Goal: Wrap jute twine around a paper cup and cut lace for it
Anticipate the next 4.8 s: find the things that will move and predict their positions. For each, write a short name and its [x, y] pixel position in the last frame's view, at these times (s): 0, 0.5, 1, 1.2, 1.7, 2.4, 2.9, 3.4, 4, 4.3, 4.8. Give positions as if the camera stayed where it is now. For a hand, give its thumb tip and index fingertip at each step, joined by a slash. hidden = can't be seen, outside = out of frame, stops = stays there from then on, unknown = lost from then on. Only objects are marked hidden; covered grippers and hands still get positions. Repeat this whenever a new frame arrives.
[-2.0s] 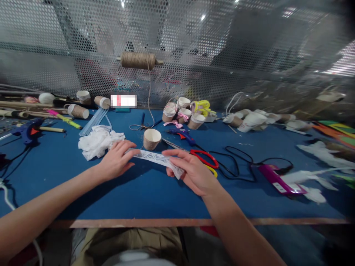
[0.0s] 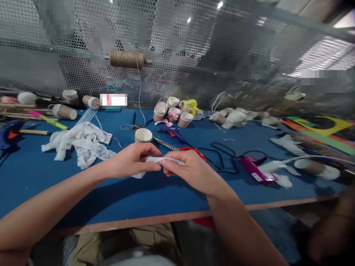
white lace strip: [155, 160] [151, 155] [147, 163] [154, 153] [153, 163] [146, 151] [142, 148] [144, 144] [145, 165] [147, 166] [145, 169]
twine-wrapped paper cup: [143, 137] [143, 137] [143, 137] [143, 137] [143, 137] [143, 137] [143, 137] [144, 137] [146, 164] [147, 164] [145, 169]
left hand: [162, 168]/[162, 160] [148, 155]/[144, 159] [148, 158]/[144, 148] [151, 168]/[148, 152] [140, 149]/[135, 150] [138, 152]/[134, 158] [133, 145]/[131, 148] [137, 136]/[132, 138] [136, 160]/[135, 155] [140, 161]/[138, 161] [137, 164]/[133, 166]
right hand: [161, 161]/[164, 173] [159, 163]/[153, 143] [161, 147]/[160, 152] [170, 137]/[170, 145] [164, 141]/[164, 145] [159, 146]/[156, 147] [154, 141]/[149, 135] [152, 140]/[148, 139] [154, 156]/[152, 157] stops

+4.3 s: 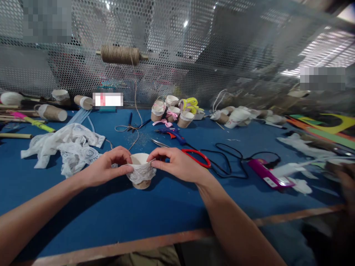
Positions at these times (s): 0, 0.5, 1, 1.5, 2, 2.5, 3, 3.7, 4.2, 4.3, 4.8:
white lace strip: [141, 173] [138, 177] [139, 177] [141, 177] [140, 181] [141, 183] [137, 178] [144, 183] [137, 175] [137, 175] [138, 179]
twine-wrapped paper cup: [141, 171] [139, 178] [140, 181] [143, 173] [147, 180] [144, 181] [140, 170] [144, 175] [140, 168] stops
left hand: [132, 168]/[130, 167] [129, 171]/[125, 173] [132, 170]/[126, 172] [139, 171]/[137, 166] [134, 175]/[138, 169] [134, 180]/[130, 182] [138, 178]/[133, 170] [135, 177]/[135, 178] [133, 173]/[133, 167] [135, 174]/[132, 168] [138, 177]/[128, 180]
right hand: [150, 162]/[146, 162] [150, 161]/[144, 161] [149, 157]/[146, 156] [143, 166]/[140, 170] [151, 163]/[152, 171] [153, 160]/[147, 159] [142, 171]/[142, 177] [151, 169]/[150, 175] [144, 174]/[142, 175] [144, 173]/[145, 176] [147, 173]/[148, 176]

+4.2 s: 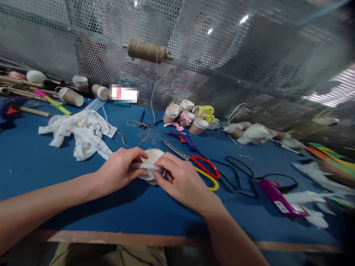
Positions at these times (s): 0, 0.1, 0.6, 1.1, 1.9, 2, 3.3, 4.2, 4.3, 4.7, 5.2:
white lace strip: [148, 171] [148, 171] [149, 175] [150, 170] [151, 179] [151, 179] [143, 168] [146, 175] [149, 182] [146, 157] [130, 184]
twine-wrapped paper cup: [153, 165] [153, 165] [154, 167] [155, 164] [154, 173] [154, 174] [148, 165] [152, 166] [150, 163] [163, 126] [157, 127]
left hand: [144, 169]/[145, 162] [146, 170]/[143, 164] [150, 173]/[139, 174] [141, 162]/[137, 165] [143, 168]/[144, 166] [142, 169]/[142, 169] [143, 161]/[137, 158] [148, 186]/[143, 189] [148, 192]/[141, 195] [142, 200]/[138, 203] [131, 198]/[125, 194]
right hand: [156, 172]/[153, 172] [156, 171]/[156, 173] [159, 172]/[160, 174] [163, 170]/[164, 171] [164, 179]/[165, 179] [163, 180]/[163, 178] [154, 163]/[157, 167] [146, 164]/[151, 167] [149, 159]/[157, 166] [168, 110]/[164, 119] [154, 117]/[160, 122]

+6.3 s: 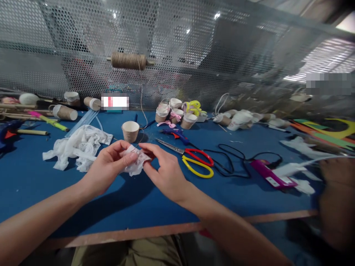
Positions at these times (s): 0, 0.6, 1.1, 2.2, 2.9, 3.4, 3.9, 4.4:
white lace strip: [135, 160] [149, 151] [156, 152] [147, 160] [152, 153] [152, 151] [145, 160] [149, 165]
left hand: [139, 153]/[134, 154] [117, 159]/[118, 156] [121, 158]/[125, 144] [152, 150]/[143, 149] [154, 155]/[146, 152] [151, 157]/[142, 156] [152, 150]/[147, 154] [157, 157]/[148, 161]
right hand: [147, 160]/[138, 146] [167, 144]/[156, 139] [167, 143]/[157, 136] [152, 154]/[146, 149] [161, 143]/[161, 146] [164, 139]/[165, 144] [154, 151]/[154, 150] [153, 150]/[154, 154]

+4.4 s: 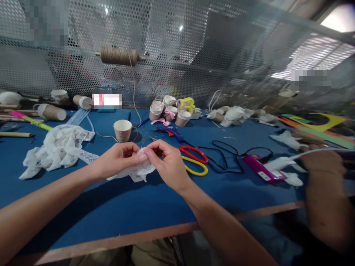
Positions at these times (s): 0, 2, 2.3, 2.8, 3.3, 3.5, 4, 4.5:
white lace strip: [141, 166] [125, 157] [128, 158] [129, 162] [132, 166] [132, 165] [133, 166] [134, 171]
red and yellow handled scissors: [185, 154] hidden [183, 176] [178, 177] [177, 179] [173, 179] [175, 181] [178, 185]
left hand: [149, 156]/[140, 161] [125, 143]/[127, 146] [127, 146]/[130, 149] [135, 156]/[132, 157] [140, 163]/[135, 162] [142, 164]/[136, 165] [143, 167]/[136, 167] [143, 170]/[139, 170]

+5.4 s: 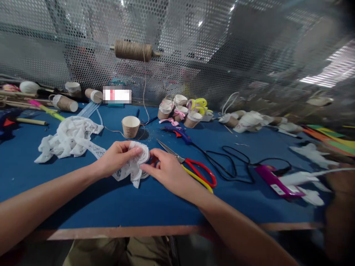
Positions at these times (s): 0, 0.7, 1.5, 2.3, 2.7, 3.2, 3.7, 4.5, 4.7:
white lace strip: [136, 161] [161, 148] [190, 134] [204, 137] [198, 141] [197, 145] [182, 133] [146, 161] [137, 167]
bundle of white lace ribbon: [70, 137] [79, 139] [76, 141] stops
left hand: [144, 149]/[141, 155] [93, 108]/[88, 102] [126, 204]/[126, 164] [193, 218]/[183, 178] outside/[225, 262] [148, 240]/[156, 186] [215, 260]/[221, 236] [131, 155]/[121, 160] [115, 158]/[110, 154]
right hand: [142, 167]/[146, 164] [181, 131]/[179, 133] [218, 122]/[217, 124] [229, 119]/[226, 124] [221, 120]/[218, 125] [222, 126]/[221, 128] [200, 120]/[197, 119] [159, 167]/[158, 161] [158, 160]/[160, 156]

